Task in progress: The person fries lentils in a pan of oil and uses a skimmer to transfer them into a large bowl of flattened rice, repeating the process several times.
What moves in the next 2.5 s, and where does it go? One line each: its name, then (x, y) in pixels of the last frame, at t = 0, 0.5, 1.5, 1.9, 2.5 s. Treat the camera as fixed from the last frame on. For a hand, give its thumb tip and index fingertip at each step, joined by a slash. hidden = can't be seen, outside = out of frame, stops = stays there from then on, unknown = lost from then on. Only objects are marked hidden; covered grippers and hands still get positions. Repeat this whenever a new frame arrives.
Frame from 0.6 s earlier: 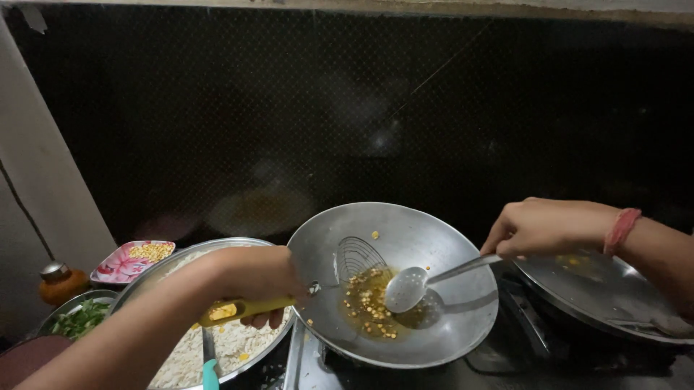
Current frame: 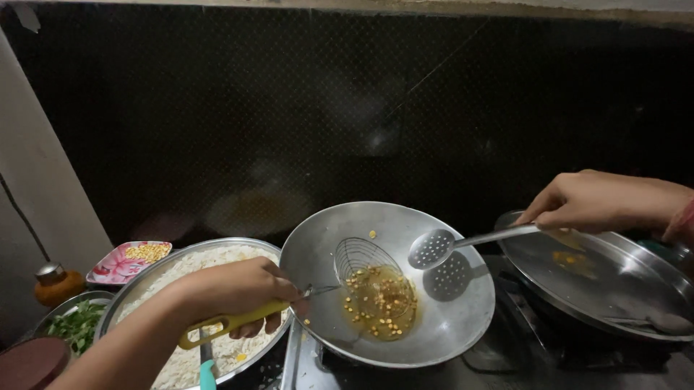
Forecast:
wire skimmer with yellow handle: (304, 294) (277, 288) (297, 289) (304, 292) (282, 275)
perforated steel spoon: (464, 242) (477, 247) (441, 281) (457, 274) (468, 268)
left hand: (293, 299)/(303, 315) (266, 292)/(277, 306) (285, 304)/(292, 313) (293, 299)/(300, 317) (269, 281)/(280, 299)
right hand: (541, 228)/(532, 225) (555, 230)/(548, 227) (497, 266)/(487, 261) (516, 258)/(514, 250) (532, 247)/(527, 245)

